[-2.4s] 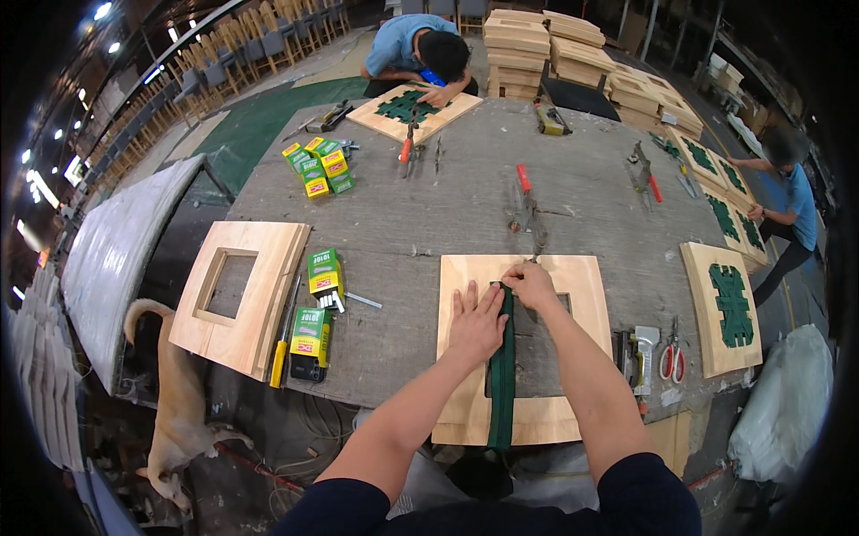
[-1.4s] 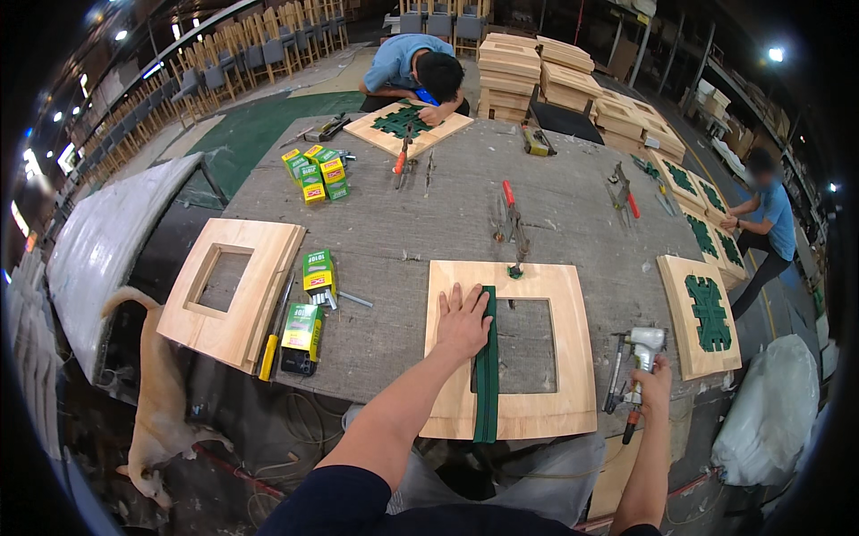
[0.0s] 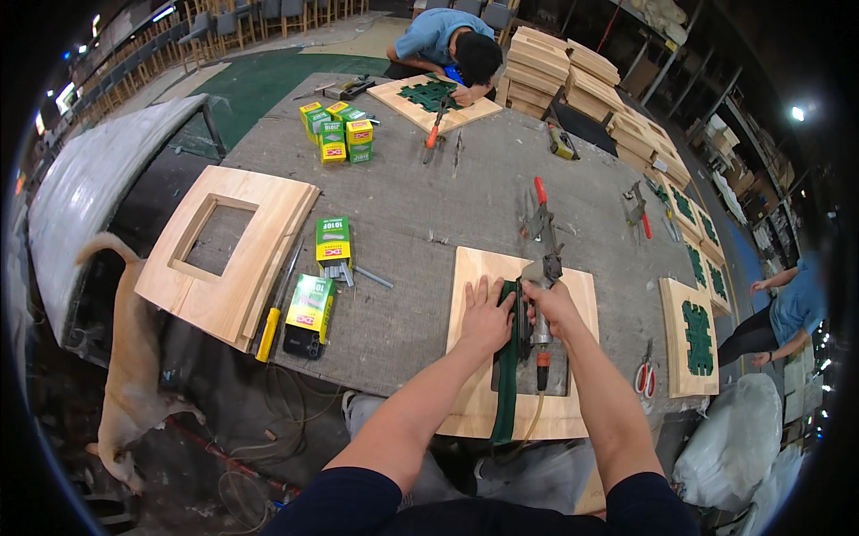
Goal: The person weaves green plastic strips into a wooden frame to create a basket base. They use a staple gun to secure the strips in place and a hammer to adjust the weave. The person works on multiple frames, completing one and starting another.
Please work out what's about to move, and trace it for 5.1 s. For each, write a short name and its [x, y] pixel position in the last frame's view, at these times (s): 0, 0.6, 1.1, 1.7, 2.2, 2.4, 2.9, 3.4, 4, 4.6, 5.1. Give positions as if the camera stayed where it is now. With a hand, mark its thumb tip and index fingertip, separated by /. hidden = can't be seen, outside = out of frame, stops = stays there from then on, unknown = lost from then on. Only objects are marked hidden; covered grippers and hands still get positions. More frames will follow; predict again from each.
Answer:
pneumatic staple gun: [541, 306] [533, 306] [532, 308] [544, 312] [607, 360] [613, 358] [607, 364] [621, 373] stops
green webbing strip: [507, 364] [507, 365] [507, 367] [508, 365] [507, 361] [503, 357] [490, 365] [503, 393] [501, 368] stops
left hand: [513, 315]/[511, 294] [506, 320]/[503, 313] [507, 319]/[503, 311] [505, 318]/[502, 311] [502, 317]/[504, 309] [489, 308]/[496, 296] [480, 449]/[468, 431] [496, 481]/[497, 488] [466, 437]/[497, 402] [475, 430]/[513, 407] [474, 428]/[513, 413]
right hand: [523, 283]/[525, 288] [517, 285]/[520, 290] [514, 289]/[518, 295] [522, 290]/[527, 293] [604, 328]/[595, 336] [601, 327]/[589, 338] [610, 354]/[618, 349] [521, 412]/[497, 418] [491, 414]/[479, 424] [490, 437]/[478, 449] [492, 445]/[480, 455]

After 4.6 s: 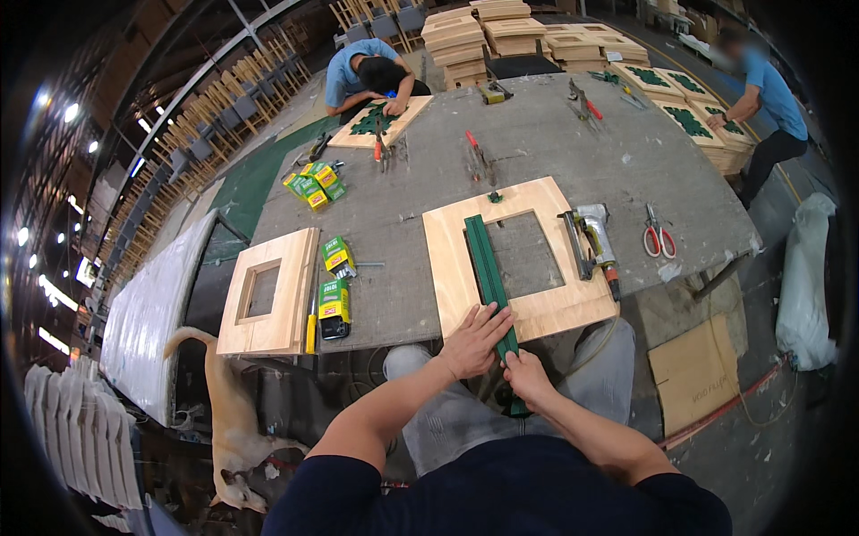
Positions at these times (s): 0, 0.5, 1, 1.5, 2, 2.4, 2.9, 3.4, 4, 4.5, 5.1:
pneumatic staple gun: [595, 239] [595, 239] [595, 239] [595, 239] [595, 239] [595, 239] [595, 239] [595, 239] [593, 231] [541, 283] [502, 321]
green webbing strip: [489, 279] [488, 280] [489, 279] [491, 277] [509, 277] [493, 286] [496, 285] [509, 281] stops
left hand: [494, 350]/[513, 314] [494, 348]/[517, 320] [494, 350]/[517, 322] [496, 349]/[518, 322] [512, 396]/[526, 379] [519, 356]/[513, 349] [524, 349]/[522, 342] [530, 347]/[528, 332] [526, 350]/[521, 328] [512, 345]/[511, 325] [527, 343]/[524, 322]
right hand: [508, 351]/[503, 366] [511, 356]/[505, 371] [513, 359]/[507, 373] [515, 361]/[510, 375] [510, 358]/[511, 366] [514, 354]/[516, 359] [518, 358]/[519, 359] [612, 226]/[617, 233] [600, 232]/[604, 225] [571, 271]/[579, 272] [516, 318]/[524, 324]

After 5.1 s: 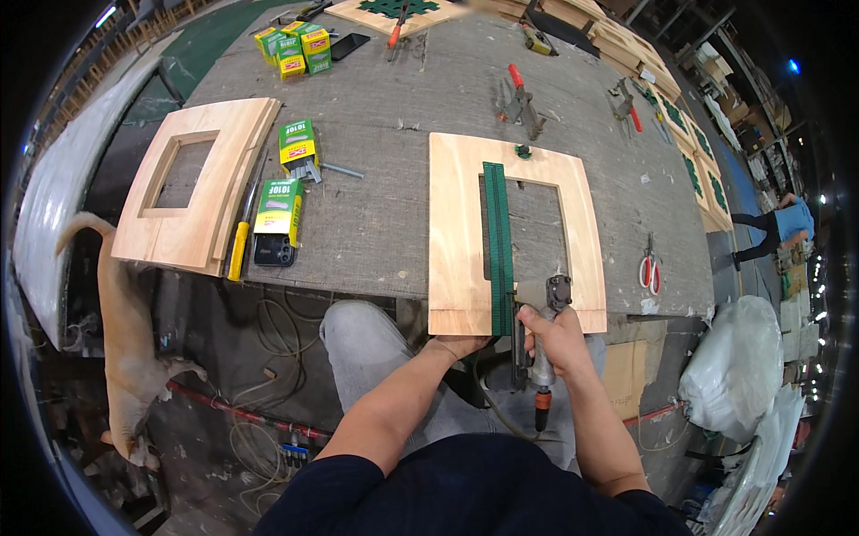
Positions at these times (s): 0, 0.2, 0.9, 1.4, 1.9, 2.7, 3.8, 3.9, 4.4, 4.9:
pneumatic staple gun: [541, 328] [540, 327] [516, 333] [567, 349] [563, 338] [546, 335] [587, 302] [605, 298] [618, 286] [618, 286]
green webbing strip: [498, 248] [497, 249] [493, 234] [506, 262] [520, 245] [509, 237] [515, 238] [544, 238] [580, 246] [567, 246]
left hand: [497, 323]/[499, 297] [497, 324]/[497, 300] [492, 323]/[489, 312] [501, 350]/[496, 354] [504, 245]/[507, 262] [500, 250]/[506, 264] [496, 258]/[494, 271] [501, 273]/[492, 274] [500, 292]/[483, 280] [480, 246]/[483, 262]
right hand: [521, 309]/[521, 314] [517, 313]/[517, 316] [497, 320]/[500, 319] [547, 317]/[550, 314] [531, 309]/[529, 309] [515, 311]/[517, 310] [583, 274]/[576, 281] [591, 263]/[583, 271] [643, 263]/[648, 265] [647, 267]/[649, 251]

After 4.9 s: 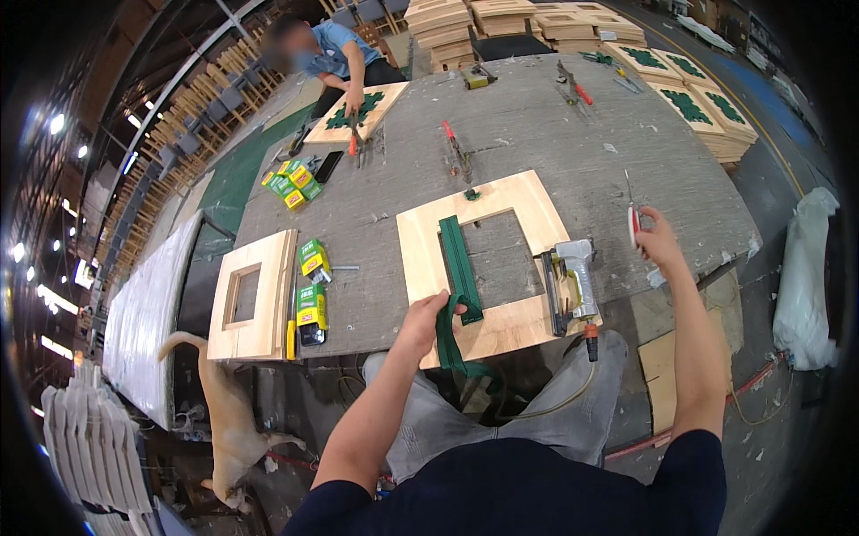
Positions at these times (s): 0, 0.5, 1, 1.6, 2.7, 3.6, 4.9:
pneumatic staple gun: [574, 281] [574, 281] [574, 281] [574, 281] [595, 242] [607, 242] [607, 242]
red-handled scissors: [634, 218] [522, 313] [504, 315] [628, 246] hidden [633, 258] [633, 258]
green webbing strip: hidden hidden hidden [470, 405] [436, 393] [406, 303] [512, 355]
left hand: [449, 290]/[461, 300] [449, 282]/[459, 296] [449, 288]/[459, 305] [463, 363]/[476, 369] [431, 362]/[433, 347] [375, 282]/[343, 247] [507, 349]/[506, 338]
right hand: [636, 236]/[637, 217] [531, 325]/[532, 296] [516, 324]/[511, 302] [620, 253]/[634, 240] [590, 251]/[594, 241] [479, 406]/[471, 383] [525, 343]/[527, 337]

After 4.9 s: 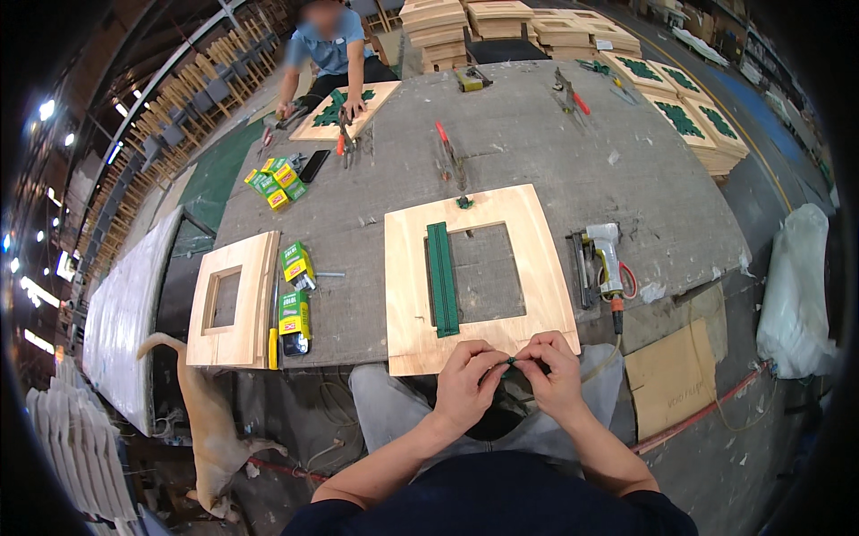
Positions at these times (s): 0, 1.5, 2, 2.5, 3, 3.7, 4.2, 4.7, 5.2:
pneumatic staple gun: [603, 261] [603, 261] [603, 261] [603, 261] [605, 263] [523, 221] [514, 220] stops
green webbing strip: [507, 373] [512, 298] [510, 299] [507, 300] [513, 302] [515, 298] stops
left hand: [502, 366]/[502, 356] [499, 243]/[492, 220] unknown
right hand: [521, 361]/[523, 355] [500, 210]/[501, 210] [496, 218]/[499, 215] [578, 214]/[578, 217] [601, 260]/[619, 263] [505, 206]/[513, 208] [493, 208]/[503, 211] [489, 210]/[498, 215] [487, 212]/[495, 215]

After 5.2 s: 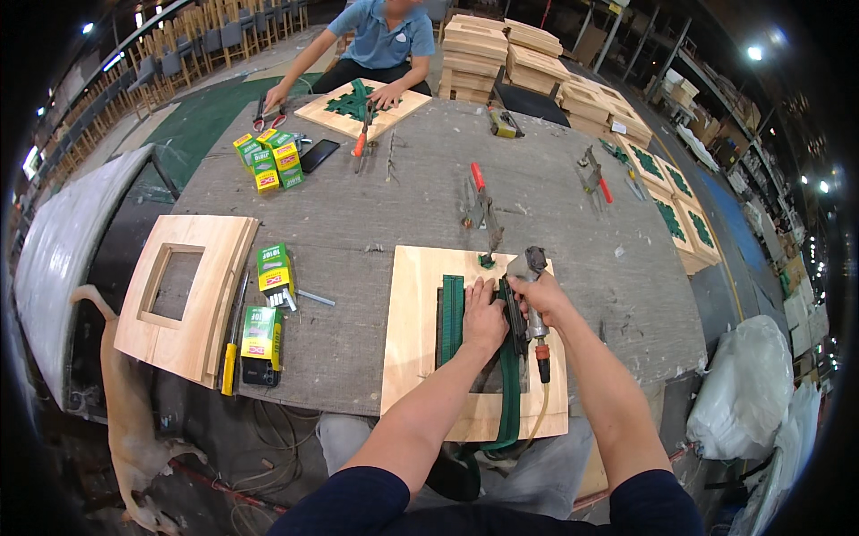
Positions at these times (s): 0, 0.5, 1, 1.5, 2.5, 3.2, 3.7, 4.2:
pneumatic staple gun: [532, 297] [536, 301] [545, 301] [576, 314] stops
green webbing strip: [510, 364] [509, 366] [507, 366] [503, 362] [499, 366] [509, 399] [510, 371] [513, 357]
left hand: [499, 313]/[503, 303] [499, 312]/[503, 303] [497, 310]/[500, 301] [493, 308]/[495, 297] [505, 368]/[487, 332] [512, 460]/[515, 475] [480, 474]/[476, 461] [488, 433]/[531, 402]
right hand: [508, 279]/[513, 283] [511, 282]/[518, 283] [520, 281]/[527, 284] [569, 295]/[572, 303] [566, 432]/[568, 431] [523, 410]/[501, 413] [505, 407]/[492, 416] [502, 423]/[489, 433]

